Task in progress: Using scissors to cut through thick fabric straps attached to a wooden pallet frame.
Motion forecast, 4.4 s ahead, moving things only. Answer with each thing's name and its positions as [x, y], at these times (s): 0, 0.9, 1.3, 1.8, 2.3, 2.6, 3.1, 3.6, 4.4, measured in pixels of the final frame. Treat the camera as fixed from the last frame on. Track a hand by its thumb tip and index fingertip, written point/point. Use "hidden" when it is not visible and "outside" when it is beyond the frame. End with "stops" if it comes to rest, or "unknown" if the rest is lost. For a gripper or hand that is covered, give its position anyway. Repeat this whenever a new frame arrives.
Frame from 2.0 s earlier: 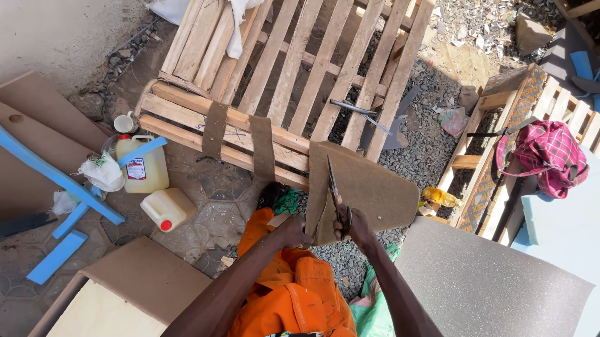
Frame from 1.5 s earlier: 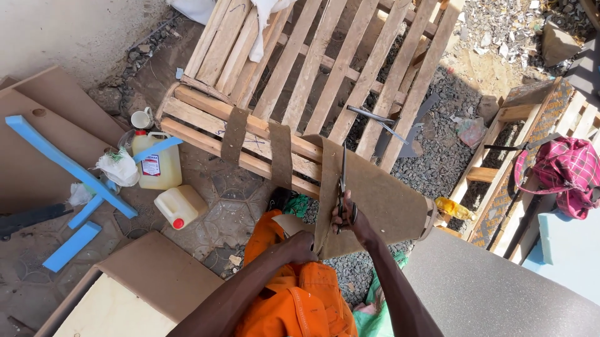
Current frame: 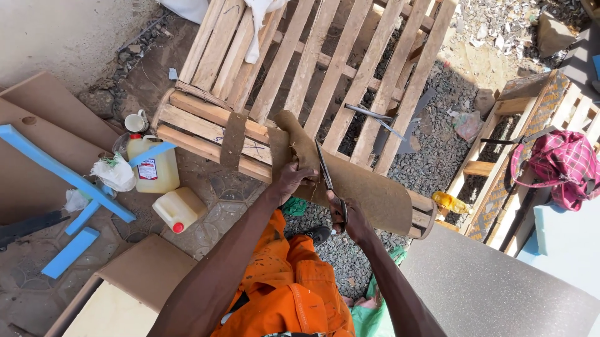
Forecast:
large black-handled scissors: [329, 185] [318, 157] [316, 139] [316, 115] [322, 88] [343, 59] [411, 16] [420, 194] [460, 190]
brown fabric sheet: [366, 192] [362, 182] [352, 184] [344, 179] [347, 168] [355, 156] [338, 154] [350, 179] [376, 180]
wide brown fabric strip: hidden [302, 135] [301, 127] [303, 121] [313, 110] [330, 96] [296, 112] [270, 146] [270, 146]
left hand: [317, 173]/[317, 165] [316, 182]/[315, 178] [314, 183]/[315, 187] [317, 178]/[313, 189] [316, 181]/[308, 190] [320, 175]/[316, 185] [300, 147]/[301, 157] [305, 180]/[296, 179] [358, 134]/[352, 136]
right hand: [331, 192]/[331, 215] [325, 161]/[316, 188] [320, 141]/[315, 173] [320, 114]/[318, 143] [328, 90]/[324, 121] [347, 65]/[341, 97] [423, 33]/[391, 63] [392, 205]/[400, 217] [428, 201]/[438, 209]

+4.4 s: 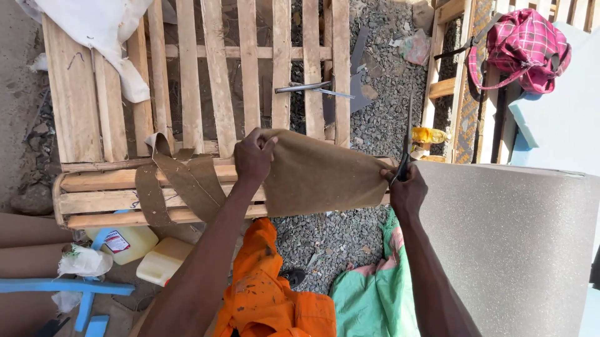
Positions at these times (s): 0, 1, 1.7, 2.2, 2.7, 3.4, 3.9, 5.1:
large black-handled scissors: [407, 148] [369, 301] outside outside outside outside [325, 332] [327, 278]
brown fabric sheet: [319, 174] [341, 185] [340, 235] [341, 239] [344, 235] [343, 220] [342, 222] [344, 200]
left hand: [273, 140]/[269, 144] [306, 243]/[298, 242] [315, 315]/[313, 306] [318, 323]/[318, 318] [317, 322]/[315, 321] [310, 302]/[307, 301] [312, 317]/[309, 321] [308, 310]/[304, 320]
right hand: [380, 172]/[394, 176] [360, 316]/[361, 329] outside outside outside outside outside [327, 290]/[320, 301]

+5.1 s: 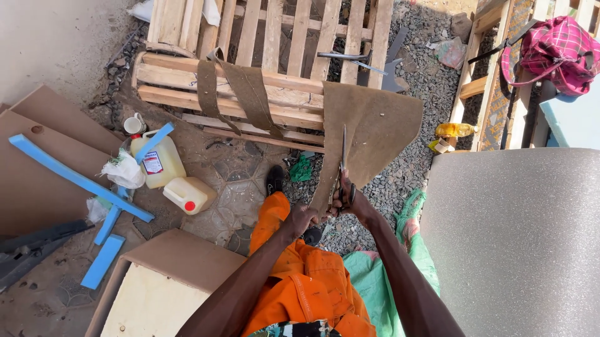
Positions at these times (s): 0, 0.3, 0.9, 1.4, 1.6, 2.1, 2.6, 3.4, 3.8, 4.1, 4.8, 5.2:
large black-handled scissors: [343, 168] [342, 153] [338, 141] [342, 141] [341, 144] [345, 136] [345, 142] [340, 121] [336, 104] [336, 103] [333, 98] [334, 103]
brown fabric sheet: [368, 126] [368, 121] [371, 99] [371, 99] [371, 99] [371, 98] [371, 114] [372, 99] [367, 88] [365, 85] [365, 109] [365, 109]
brown fabric strip with white backing: [325, 183] [326, 159] [330, 72] [330, 72] [330, 72] [335, 122] [329, 131] [327, 117] [324, 110] [323, 109] [320, 131] [320, 131]
left hand: [317, 216]/[313, 222] [320, 205]/[306, 207] unknown
right hand: [343, 173]/[333, 197] [340, 161]/[330, 182] [337, 151]/[328, 172] [342, 154]/[329, 172] [345, 162]/[330, 177] [346, 150]/[334, 172] [341, 144]/[340, 170] [338, 121]/[336, 147] [338, 103]/[331, 134] [336, 103]/[333, 131] [332, 96]/[334, 123] [330, 102]/[334, 126]

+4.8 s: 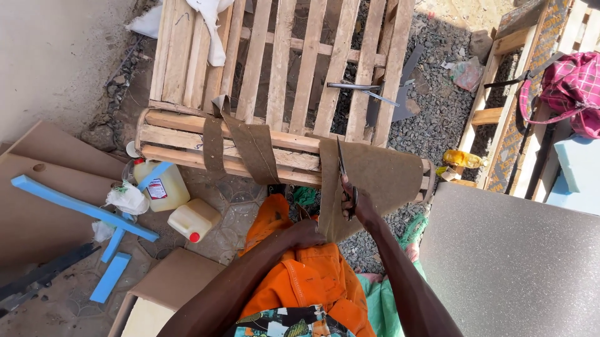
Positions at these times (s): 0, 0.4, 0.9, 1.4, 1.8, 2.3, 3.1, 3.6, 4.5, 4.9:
large black-handled scissors: [343, 175] [344, 178] [349, 193] [345, 184] [335, 176] [324, 159] [314, 144] [310, 135] [305, 137] [301, 136]
brown fabric sheet: [375, 180] [375, 180] [378, 177] [374, 174] [368, 172] [367, 169] [362, 164] [356, 161] [350, 158] [350, 162]
brown fabric strip with white backing: [328, 192] [328, 193] [329, 161] [325, 162] [318, 164] [316, 160] [308, 154] [298, 152] [285, 125] [285, 126]
left hand: [325, 241]/[313, 243] [332, 249]/[325, 248] [344, 173]/[336, 164] [332, 178]/[330, 170] [325, 181]/[326, 179] [319, 192]/[312, 189] [310, 202]/[309, 212] [292, 208]/[292, 215] [294, 126]/[295, 125] [293, 139]/[292, 138]
right hand: [343, 177]/[343, 199] [340, 179]/[343, 200] [349, 200]/[348, 221] [348, 187]/[347, 208] [339, 177]/[342, 201] [328, 160]/[320, 189] [313, 142]/[308, 170] [307, 139]/[313, 160] [309, 142]/[311, 168] [303, 143]/[307, 167]

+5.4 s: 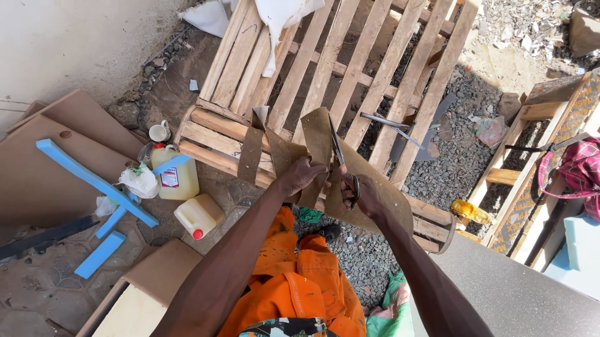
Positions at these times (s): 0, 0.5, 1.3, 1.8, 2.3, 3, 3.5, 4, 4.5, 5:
large black-handled scissors: [341, 161] [341, 144] [346, 123] [372, 166] [394, 252] [426, 220] [481, 204] [413, 294] outside outside
brown fabric sheet: [370, 192] [361, 194] [369, 201] [369, 201] [369, 201] [373, 205] [400, 191] [379, 209] [372, 225] [373, 250]
brown fabric strip with white backing: [318, 148] [319, 150] [294, 147] [317, 172] stops
left hand: [325, 171]/[324, 170] [325, 177]/[324, 178] [301, 161]/[307, 168] [350, 272]/[347, 279] outside [349, 190]/[344, 195] [388, 158]/[379, 153] [334, 228]/[325, 216] [338, 297]/[327, 287] outside/[333, 326]
right hand: [341, 166]/[343, 189] [339, 147]/[342, 175] [347, 125]/[342, 150] [375, 174]/[358, 196] [395, 258]/[373, 267] [404, 232]/[413, 238] [454, 217]/[462, 223] [392, 299]/[390, 304] outside outside

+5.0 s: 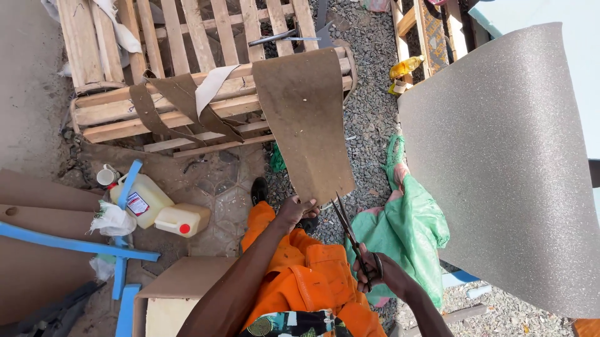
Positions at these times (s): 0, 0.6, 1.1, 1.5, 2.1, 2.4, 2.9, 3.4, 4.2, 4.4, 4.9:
large black-handled scissors: [351, 236] [323, 224] [319, 217] [313, 209] [306, 201] [304, 191] [302, 176] [301, 163] [287, 147] [284, 141] [291, 128]
brown fabric sheet: [306, 120] [307, 124] [307, 123] [305, 117] [308, 117] [304, 113] [305, 112] [305, 108] [295, 89] [297, 88] [300, 85]
left hand: [314, 199]/[310, 198] [311, 205]/[301, 202] [312, 208]/[307, 210] [308, 207]/[307, 202] [306, 208]/[303, 204] [305, 215]/[303, 215] [307, 218]/[305, 217] [310, 217]/[309, 219] [278, 148]/[251, 126] [287, 136]/[274, 117] [289, 131]/[287, 135]
right hand: [361, 245]/[355, 271] [332, 231]/[330, 256] [322, 223]/[326, 245] [318, 215]/[319, 239] [311, 209]/[310, 232] [306, 197]/[304, 224] [304, 177]/[305, 203] [297, 164]/[306, 187] [291, 151]/[292, 177] [289, 146]/[290, 173] [295, 136]/[289, 164]

